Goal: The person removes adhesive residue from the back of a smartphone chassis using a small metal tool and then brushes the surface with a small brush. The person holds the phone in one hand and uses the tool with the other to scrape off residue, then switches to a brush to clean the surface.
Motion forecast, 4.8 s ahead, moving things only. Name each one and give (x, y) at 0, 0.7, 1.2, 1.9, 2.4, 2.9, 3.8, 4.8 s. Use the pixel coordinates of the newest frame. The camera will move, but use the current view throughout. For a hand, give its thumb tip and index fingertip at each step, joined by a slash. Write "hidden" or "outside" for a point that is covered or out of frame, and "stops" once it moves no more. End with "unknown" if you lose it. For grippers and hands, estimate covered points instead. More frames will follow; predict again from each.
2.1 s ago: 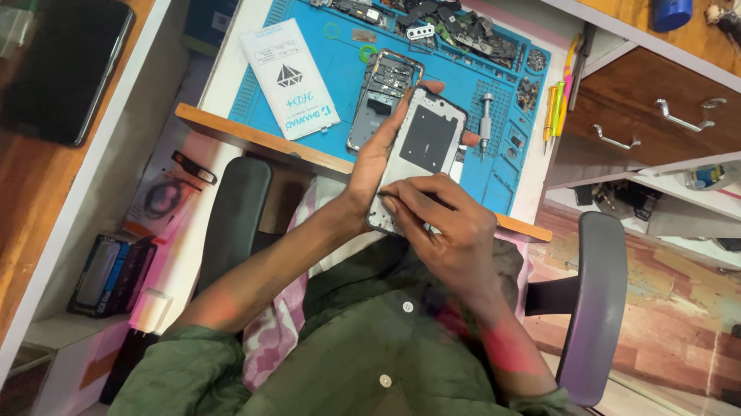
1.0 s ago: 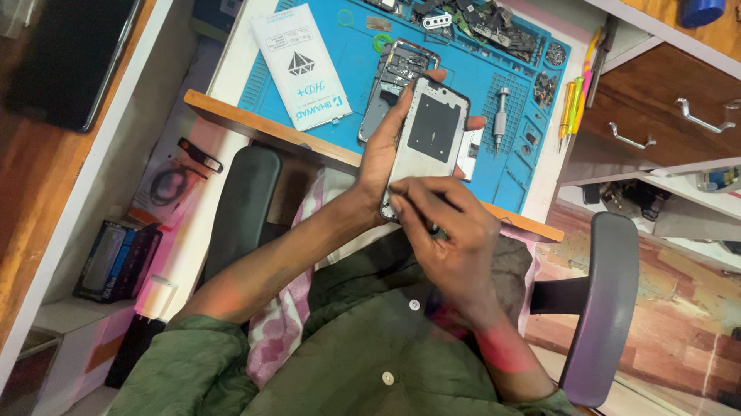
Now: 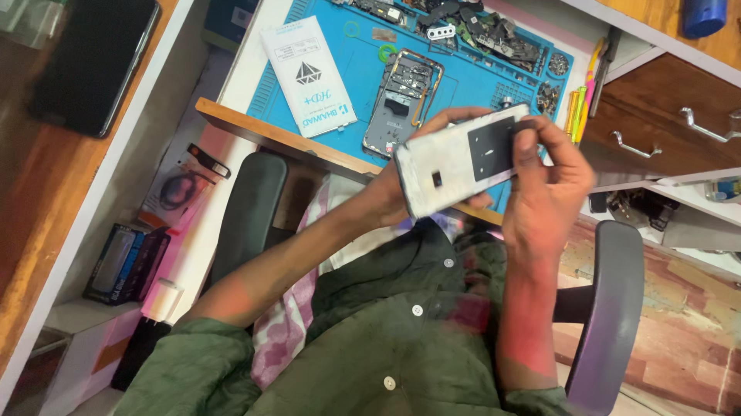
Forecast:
silver phone chassis with black patch: (465, 161) (500, 152) (509, 169) (506, 171) (507, 173) (507, 189) stops
left hand: (460, 174)/(487, 114) (497, 202)/(447, 74) (496, 209)/(486, 116) (490, 209)/(485, 131) (488, 212)/(482, 135) (483, 224)/(489, 149) stops
right hand: (526, 138)/(526, 123) (566, 132)/(574, 124) (464, 145)/(478, 125) (459, 147)/(469, 127) (460, 150)/(472, 130) (457, 185)/(454, 170) (449, 216)/(440, 199) (454, 184)/(455, 168)

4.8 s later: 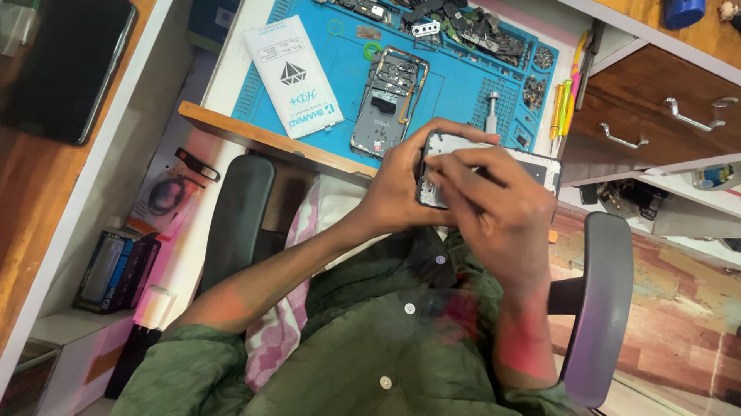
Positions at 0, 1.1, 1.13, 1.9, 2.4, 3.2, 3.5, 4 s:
left hand: (469, 222)/(469, 145) (474, 220)/(474, 144) (474, 220)/(474, 145) (470, 220)/(469, 142) (470, 219)/(467, 138) (474, 212)/(468, 135) (476, 215)/(470, 135) (471, 185)/(468, 128)
right hand: (440, 177)/(440, 161) (447, 189)/(447, 169) (449, 185)/(451, 165) (451, 150)/(460, 129) (445, 181)/(443, 168) (450, 150)/(462, 129) (448, 147)/(460, 128) (433, 157)/(441, 140)

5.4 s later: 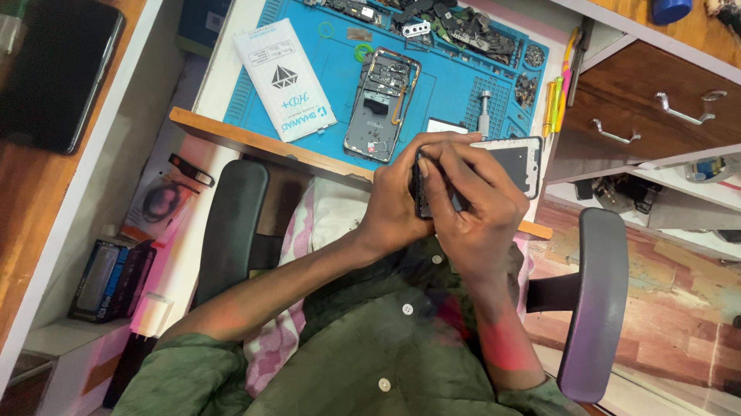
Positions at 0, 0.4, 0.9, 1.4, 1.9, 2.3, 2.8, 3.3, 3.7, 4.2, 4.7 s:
silver phone chassis with black patch: (478, 174) (483, 178) (483, 177) (483, 180) (469, 194) (452, 207) (437, 197) (436, 196) (435, 196) (431, 197) (431, 191)
small thin metal scraping tool: hidden hidden hidden hidden hidden hidden hidden hidden hidden (492, 149) (459, 175)
left hand: (465, 207)/(458, 137) (471, 209)/(462, 142) (473, 213)/(463, 145) (467, 212)/(462, 148) (457, 237)/(473, 165) (451, 185)/(471, 108) (431, 133)/(480, 110) (424, 135)/(475, 121) (421, 140)/(471, 132) (423, 135)/(472, 166) (416, 126)/(462, 127)
right hand: (429, 163)/(436, 144) (443, 162)/(452, 143) (444, 163)/(454, 141) (437, 167)/(443, 147) (440, 213)/(429, 198) (461, 156)/(468, 134) (466, 130)/(481, 110) (462, 128)/(477, 110) (460, 127)/(476, 109) (448, 139)/(452, 124) (424, 175)/(429, 159)

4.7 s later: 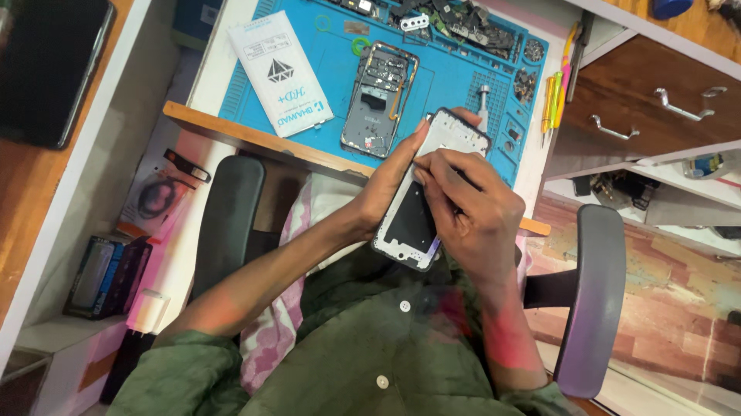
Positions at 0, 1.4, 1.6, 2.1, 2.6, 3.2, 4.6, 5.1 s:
silver phone chassis with black patch: (431, 191) (427, 190) (425, 191) (431, 200) (430, 197) (424, 177) (416, 168) (430, 181)
small thin metal scraping tool: (460, 174) hidden hidden (483, 153) (465, 180) (444, 213) hidden hidden
left hand: (417, 124)/(463, 126) (411, 125)/(467, 152) (418, 116)/(462, 136) (425, 130)/(471, 159) (426, 129)/(470, 162) (398, 107)/(449, 101) (387, 101)/(436, 93) (410, 111)/(453, 114)
right hand: (425, 174)/(429, 158) (452, 119)/(465, 98) (445, 125)/(451, 109) (443, 151)/(449, 135) (452, 125)/(462, 107) (397, 218)/(399, 205) (386, 232)/(387, 215) (435, 181)/(438, 165)

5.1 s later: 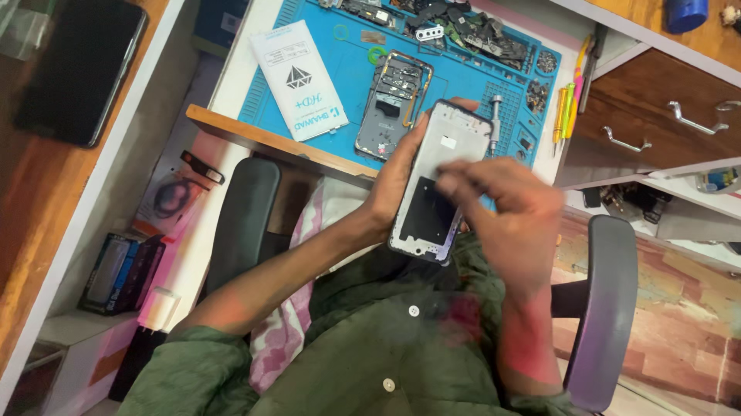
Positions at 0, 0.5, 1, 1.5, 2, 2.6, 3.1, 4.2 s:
silver phone chassis with black patch: (440, 181) (438, 190) (440, 193) (437, 180) (447, 210) (449, 226) (457, 205) (438, 150)
left hand: (421, 112)/(464, 115) (426, 123)/(470, 116) (431, 125)/(477, 134) (424, 114)/(471, 113) (454, 147)/(495, 161) (475, 166)/(513, 177) (464, 153)/(507, 153) (421, 101)/(478, 105)
right hand: (445, 181)/(449, 165) (463, 127)/(475, 105) (459, 125)/(467, 111) (403, 255)/(402, 236) (453, 247)/(422, 236) (556, 182)/(572, 168) (544, 158)/(529, 156) (575, 119)/(581, 119)

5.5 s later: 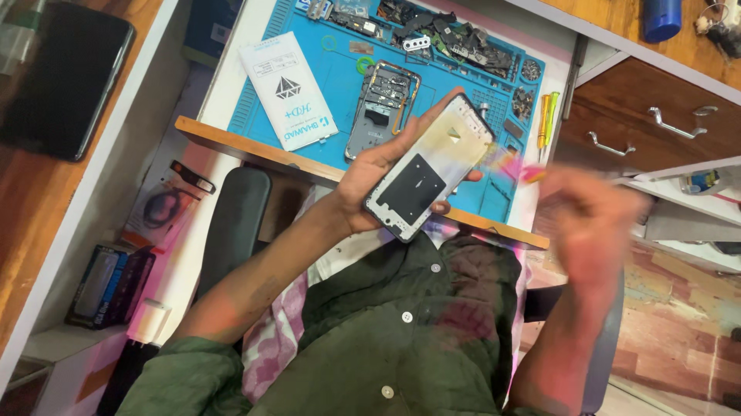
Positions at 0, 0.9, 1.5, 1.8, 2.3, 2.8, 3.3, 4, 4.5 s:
silver phone chassis with black patch: (430, 168) (438, 176) (429, 163) (419, 153) (425, 148) (381, 119) (356, 97) (361, 103) (343, 102)
yellow and pink toothbrush: (513, 169) (507, 154) (511, 141) (516, 143) (507, 151) (492, 206) (457, 221) (462, 194) (426, 208)
left hand: (413, 118)/(460, 92) (432, 191)/(466, 96) (421, 184)/(445, 71) (411, 178)/(434, 63) (431, 128)/(426, 54) (374, 91)/(354, 27) (344, 71)/(334, 19) (343, 74)/(342, 28) (325, 79)/(300, 26)
right hand: (539, 185)/(527, 174) (519, 167)/(527, 168) (525, 157)/(528, 150) (529, 168)/(530, 161) (518, 164)/(511, 164) (507, 210)/(500, 214) (473, 223)/(468, 217) (470, 202)/(466, 202) (446, 215)/(443, 208)

